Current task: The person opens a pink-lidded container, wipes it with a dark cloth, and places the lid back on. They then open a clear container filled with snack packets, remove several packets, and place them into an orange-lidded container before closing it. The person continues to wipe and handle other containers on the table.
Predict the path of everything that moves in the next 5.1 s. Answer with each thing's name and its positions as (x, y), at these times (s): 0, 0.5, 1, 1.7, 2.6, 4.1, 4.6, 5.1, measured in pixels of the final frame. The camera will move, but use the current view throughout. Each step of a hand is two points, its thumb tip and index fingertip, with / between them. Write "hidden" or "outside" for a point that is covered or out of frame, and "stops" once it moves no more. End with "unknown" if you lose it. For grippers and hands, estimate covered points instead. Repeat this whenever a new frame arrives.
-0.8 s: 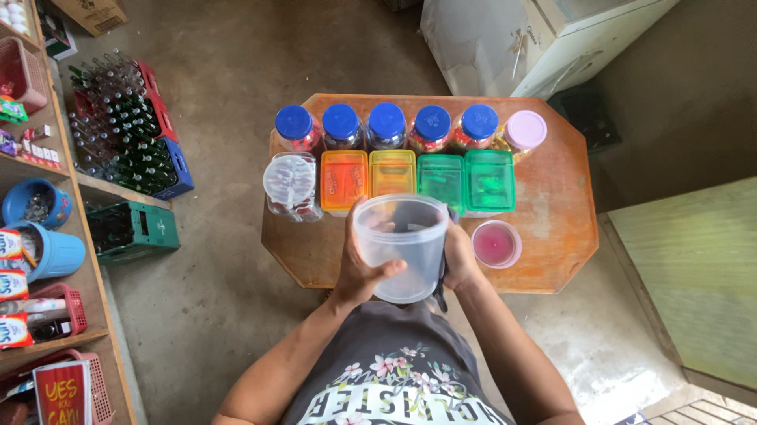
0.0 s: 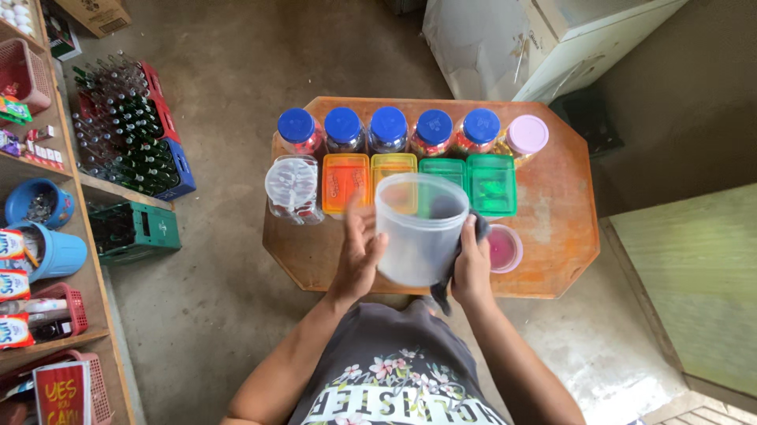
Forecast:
clear round plastic container: (419, 230) (389, 231) (381, 225) (399, 242) (394, 245) (390, 213) (385, 213) (372, 201)
dark gray cloth: (457, 262) (420, 220) (416, 230) (445, 263) (442, 224) (420, 261) (409, 264) (393, 267)
left hand: (388, 238)/(358, 190) (397, 235)/(374, 203) (387, 235)/(358, 199) (394, 252)/(377, 205) (379, 258)/(377, 207) (368, 242)/(348, 211) (373, 241)/(345, 206) (369, 226)/(339, 193)
right hand: (473, 216)/(459, 204) (413, 238)/(435, 194) (414, 244)/(440, 206) (447, 208)/(427, 200) (451, 202)/(436, 180) (452, 227)/(414, 212) (432, 218)/(399, 208) (422, 227)/(394, 215)

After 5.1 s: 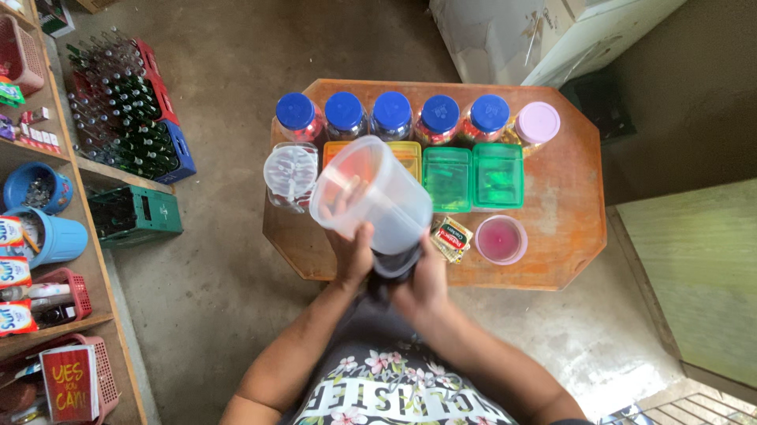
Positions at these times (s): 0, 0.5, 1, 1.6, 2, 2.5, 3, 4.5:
clear round plastic container: (374, 197) (369, 195) (376, 211) (381, 211) (382, 206) (375, 201) (373, 204) (382, 227)
dark gray cloth: (394, 264) (393, 267) (402, 262) (413, 257) (424, 236) (405, 238) (394, 243) (419, 214)
left hand: (370, 223)/(339, 188) (361, 212)/(343, 195) (370, 228)/(356, 207) (364, 223)/(338, 210) (347, 215)/(367, 197) (326, 204)/(375, 186) (326, 209)/(368, 196) (384, 239)/(363, 210)
right hand: (424, 224)/(396, 210) (436, 225)/(403, 211) (432, 221)/(395, 212) (441, 222)/(405, 209) (446, 222)/(430, 201) (382, 263)/(390, 217) (367, 281)/(363, 233) (413, 250)/(430, 200)

